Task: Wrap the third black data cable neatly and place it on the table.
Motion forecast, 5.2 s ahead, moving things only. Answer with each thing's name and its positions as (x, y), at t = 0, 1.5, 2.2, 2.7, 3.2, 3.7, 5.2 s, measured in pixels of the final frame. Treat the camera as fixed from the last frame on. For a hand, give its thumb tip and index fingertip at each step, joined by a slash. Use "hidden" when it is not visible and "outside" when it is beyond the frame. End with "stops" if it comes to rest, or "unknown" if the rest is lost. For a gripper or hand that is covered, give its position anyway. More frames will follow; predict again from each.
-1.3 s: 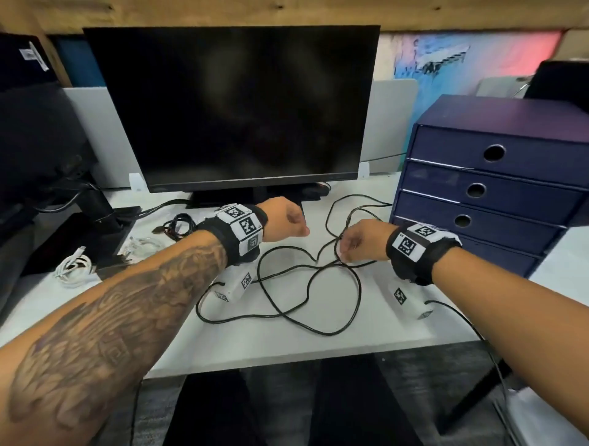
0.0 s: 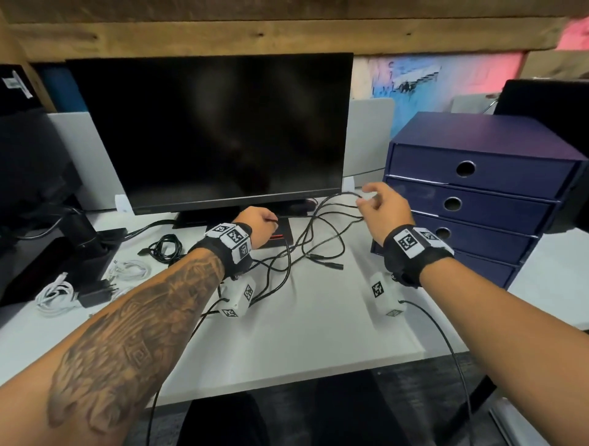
long black data cable: (308, 241) (314, 259) (316, 244) (309, 260) (300, 270) (288, 261) (299, 270)
left hand: (275, 224)/(279, 223) (273, 192)/(289, 183) (266, 157)/(273, 147) (267, 202)/(273, 221) (274, 203)/(283, 214) (252, 165)/(252, 181) (255, 181)/(261, 182)
right hand: (359, 198)/(360, 194) (367, 256)/(366, 257) (312, 174)/(302, 176) (328, 140)/(325, 139) (282, 202)/(282, 208) (279, 153)/(275, 153) (289, 223)/(282, 211)

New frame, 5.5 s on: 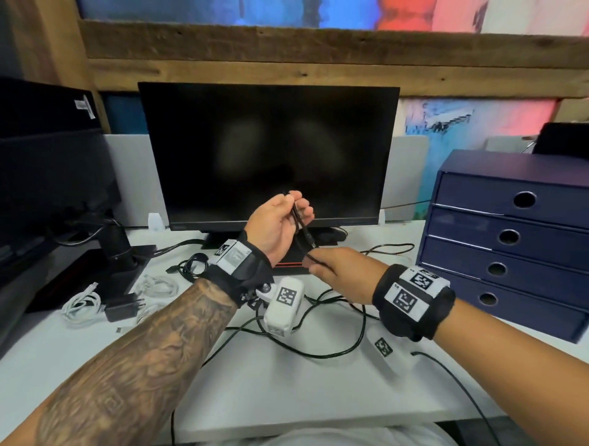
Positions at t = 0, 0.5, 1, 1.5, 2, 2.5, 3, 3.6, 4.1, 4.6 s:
long black data cable: (327, 299) (347, 304) (342, 312) (342, 308) (356, 293) (329, 299) (335, 292) (339, 251) (315, 224) (281, 226)
left hand: (290, 198)/(301, 197) (324, 226)/(333, 248) (312, 196)/(319, 190) (303, 211)/(314, 207) (318, 236)/(322, 256) (303, 190)/(313, 190) (289, 211)/(299, 208) (324, 223)/(328, 236) (300, 182)/(308, 181) (271, 193)/(282, 191)
right hand: (309, 266)/(308, 271) (340, 222)/(333, 216) (324, 246)/(313, 243) (318, 250)/(319, 256) (340, 227)/(334, 221) (318, 257)/(312, 256) (311, 242)/(316, 260) (344, 210)/(333, 204) (312, 257)/(310, 265) (307, 279)/(315, 287)

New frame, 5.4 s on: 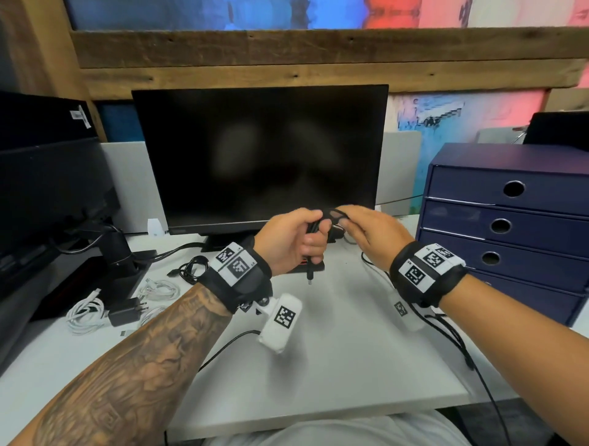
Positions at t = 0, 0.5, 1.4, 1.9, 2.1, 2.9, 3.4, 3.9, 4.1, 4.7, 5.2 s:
long black data cable: (322, 230) (280, 194) (282, 193) (281, 198) (283, 198) (264, 202) (317, 241) (292, 225) (285, 228) (309, 245) (310, 223)
left hand: (321, 215)/(324, 231) (247, 156)/(248, 165) (221, 168)/(228, 172) (213, 170)/(219, 173) (207, 171)/(213, 174) (200, 160)/(206, 164) (290, 201)/(297, 210) (275, 186)/(284, 188) (274, 195)/(287, 198) (314, 224)/(318, 252) (301, 202)/(300, 216)
right hand: (342, 220)/(333, 214) (329, 256)/(333, 269) (306, 236)/(301, 246) (333, 247)/(323, 246) (329, 229)/(335, 234) (342, 264)/(351, 274) (327, 225)/(314, 224) (297, 271)/(296, 281) (299, 256)/(305, 271) (321, 235)/(321, 226) (327, 212)/(321, 196)

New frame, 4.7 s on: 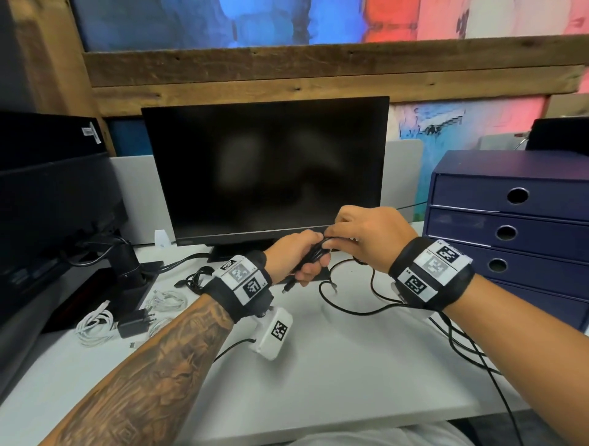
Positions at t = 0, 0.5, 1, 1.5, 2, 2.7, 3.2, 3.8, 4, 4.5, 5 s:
long black data cable: (315, 255) (316, 233) (307, 216) (292, 229) (316, 251) (314, 245) (299, 221) (304, 239) (307, 251) (309, 230) (275, 217)
left hand: (320, 234)/(325, 262) (307, 213)/(306, 227) (289, 193)/(289, 205) (276, 199)/(282, 199) (320, 233)/(326, 251) (309, 227)/(304, 242) (281, 190)/(288, 192) (308, 237)/(306, 250) (312, 233)/(316, 260) (295, 197)/(300, 211) (261, 194)/(268, 193)
right hand: (326, 245)/(326, 236) (332, 222)/(326, 206) (338, 221)/(330, 215) (299, 281)/(299, 286) (323, 245)/(324, 242) (332, 233)/(317, 220) (310, 260)/(301, 253) (319, 246)/(313, 248) (325, 236)/(326, 232) (320, 260)/(317, 243) (313, 264)/(305, 271)

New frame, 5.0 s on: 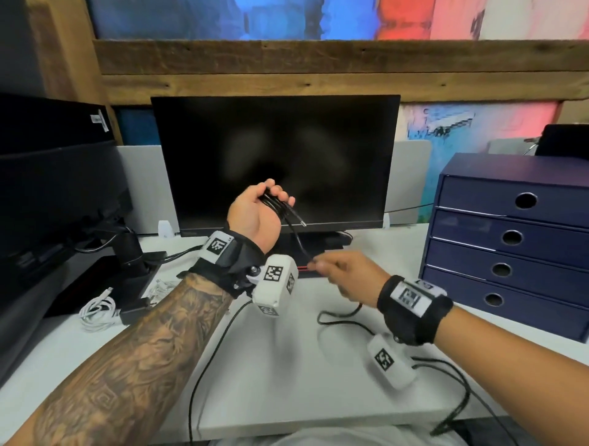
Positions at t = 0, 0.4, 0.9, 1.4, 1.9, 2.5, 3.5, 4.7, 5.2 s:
long black data cable: (281, 211) (320, 241) (322, 248) (299, 224) (317, 259) (324, 222) (312, 252) (319, 258) (319, 246)
left hand: (268, 187)/(275, 187) (325, 242)/(321, 255) (326, 222)/(320, 239) (297, 201)/(304, 199) (332, 238)/(329, 259) (321, 200)/(330, 206) (326, 234)/(326, 259) (330, 240)/(333, 262) (313, 224)/(316, 240)
right hand: (317, 260)/(309, 266) (334, 251)/(339, 249) (337, 239)/(331, 220) (316, 268)/(316, 270) (326, 254)/(333, 246) (337, 235)/(323, 221) (332, 235)/(331, 232) (329, 255)/(340, 247) (349, 223)/(335, 215)

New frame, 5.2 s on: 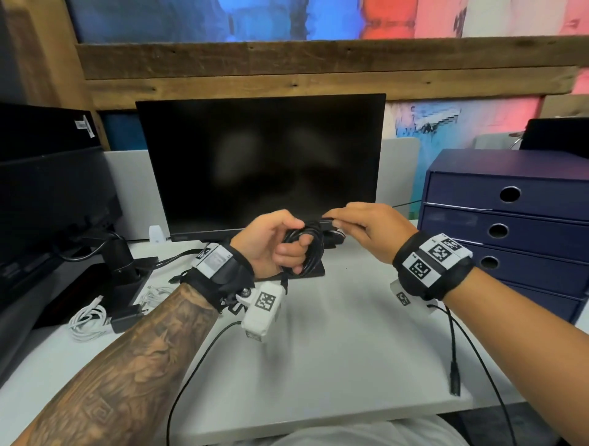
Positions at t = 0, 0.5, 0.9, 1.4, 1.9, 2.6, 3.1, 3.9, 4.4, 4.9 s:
long black data cable: (308, 246) (295, 227) (286, 228) (310, 251) (318, 245) (306, 235) (321, 242) (270, 214) (313, 230) (311, 227)
left hand: (302, 224)/(305, 241) (287, 203)/(300, 205) (295, 221)/(299, 230) (323, 248)/(295, 257) (323, 232)/(321, 241) (308, 208)/(305, 227) (324, 214)/(320, 231) (261, 185)/(265, 192) (306, 196)/(315, 214) (305, 196)/(314, 202)
right hand: (338, 222)/(324, 215) (309, 274)/(302, 273) (314, 263)/(316, 267) (317, 232)/(308, 236) (321, 248)/(324, 239) (341, 221)/(343, 235) (335, 214)/(326, 231) (328, 242)/(317, 236) (332, 227)/(324, 219) (326, 227)/(312, 227)

